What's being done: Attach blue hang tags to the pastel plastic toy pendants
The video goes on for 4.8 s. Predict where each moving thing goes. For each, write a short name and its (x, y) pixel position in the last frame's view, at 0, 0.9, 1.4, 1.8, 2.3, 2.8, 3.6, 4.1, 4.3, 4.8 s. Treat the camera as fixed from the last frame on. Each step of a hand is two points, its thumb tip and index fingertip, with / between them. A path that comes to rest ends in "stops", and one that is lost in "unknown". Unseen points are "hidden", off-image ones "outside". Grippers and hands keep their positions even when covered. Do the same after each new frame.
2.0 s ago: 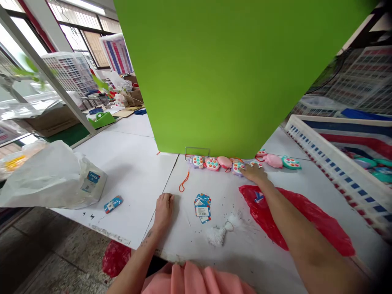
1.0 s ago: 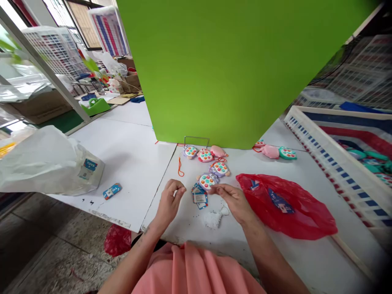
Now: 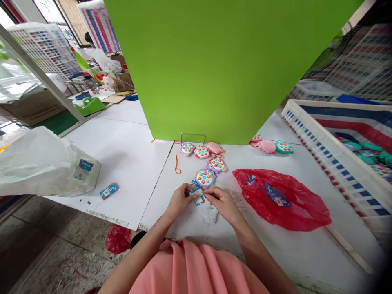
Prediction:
purple toy pendant with colored buttons: (205, 178) (205, 178) (205, 178) (205, 178) (205, 178) (208, 176) (214, 201) (203, 192) (199, 192) (205, 202)
blue hang tag: (196, 193) (196, 187) (198, 193) (197, 195) (212, 192) (226, 189) (226, 174) (228, 176) (214, 194) (210, 202)
left hand: (197, 196)/(194, 192) (196, 202)/(202, 198) (196, 204)/(200, 208) (197, 210)/(198, 213) (205, 206)/(203, 208) (209, 182)/(202, 164) (210, 188)/(210, 192) (200, 180)/(202, 186) (202, 181)/(201, 185) (209, 192)/(212, 195)
right hand: (205, 195)/(203, 194) (204, 194)/(202, 197) (202, 204)/(203, 203) (201, 208)/(198, 209) (209, 206)/(205, 206) (228, 189)/(227, 191) (224, 180)/(222, 177) (225, 183)/(222, 181) (216, 195)/(216, 201) (211, 196)/(211, 202)

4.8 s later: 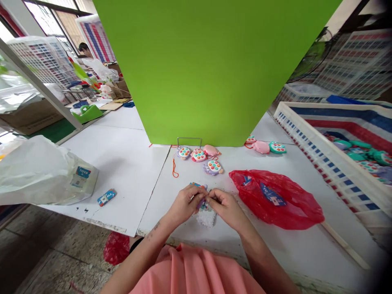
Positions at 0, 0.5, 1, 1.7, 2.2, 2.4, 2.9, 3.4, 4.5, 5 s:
purple toy pendant with colored buttons: (202, 204) (200, 208) (199, 209) (197, 210) (196, 213) (195, 212) (195, 213) (196, 213) hidden hidden
blue hang tag: (206, 203) (208, 207) (206, 207) (203, 207) (200, 209) (199, 210) (200, 209) hidden hidden hidden
left hand: (204, 194)/(208, 197) (205, 194)/(206, 192) (215, 214)/(221, 218) (200, 196)/(197, 195) (200, 198)/(196, 197) (200, 198)/(196, 197) (201, 200)/(198, 199) (203, 202)/(200, 201) (208, 223)/(210, 217) (206, 223)/(208, 218)

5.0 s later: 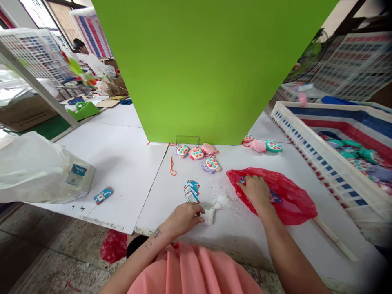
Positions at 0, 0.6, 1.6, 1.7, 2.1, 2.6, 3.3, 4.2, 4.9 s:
left hand: (203, 219)/(206, 215) (196, 206)/(198, 207) (193, 197)/(192, 203) (190, 193)/(189, 199) (179, 182)/(180, 188) (194, 194)/(193, 200) (194, 205)/(189, 194) (195, 191)/(191, 186) (200, 194)/(197, 189)
right hand: (241, 181)/(247, 181) (211, 221)/(205, 207) (197, 203)/(194, 207) (197, 203)/(194, 207) (199, 206)/(194, 205) (209, 193)/(205, 189) (219, 189)/(217, 185) (204, 196)/(199, 193) (204, 194)/(201, 191)

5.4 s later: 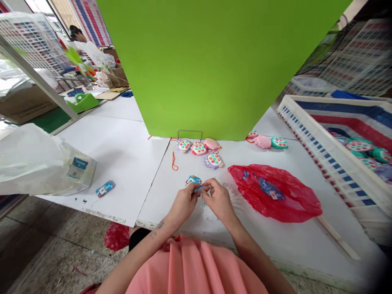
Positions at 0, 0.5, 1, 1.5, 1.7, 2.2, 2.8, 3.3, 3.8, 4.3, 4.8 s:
purple toy pendant with colored buttons: (214, 161) (214, 161) (214, 161) (214, 161) (217, 160) (221, 178) (217, 194) (217, 197) (215, 197) (215, 196) (213, 194)
blue hang tag: (200, 188) (201, 192) (201, 191) (213, 190) (223, 192) (251, 173) (226, 170) (224, 171) (220, 173) stops
left hand: (198, 193)/(202, 186) (201, 191)/(204, 186) (203, 190)/(201, 192) (209, 179)/(209, 176) (216, 176)/(216, 158) (219, 185)/(218, 176) (208, 197)/(207, 194) (206, 194)/(205, 196) (211, 192)/(206, 195) (205, 188)/(204, 194) (202, 188)/(203, 181)
right hand: (205, 191)/(203, 185) (205, 188)/(206, 184) (205, 190)/(204, 186) (216, 191)/(214, 195) (226, 193)/(224, 196) (249, 177)/(246, 177) (226, 171)/(225, 172) (223, 172)/(223, 174) (221, 173)/(220, 175) stops

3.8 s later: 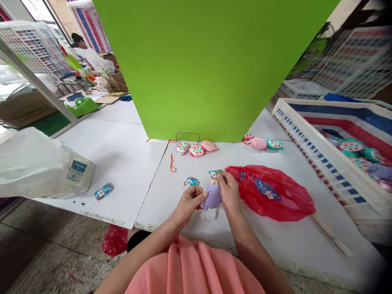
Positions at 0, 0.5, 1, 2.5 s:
purple toy pendant with colored buttons: (211, 197) (212, 196) (210, 194) (224, 236)
blue hang tag: (216, 174) (215, 175) (214, 176) (225, 187)
left hand: (207, 192)/(203, 195) (202, 188)/(201, 194) (199, 188)/(200, 181) (225, 245)/(221, 218)
right hand: (217, 173)/(217, 175) (217, 173)/(218, 177) (219, 175)/(217, 178) (298, 235)/(290, 224)

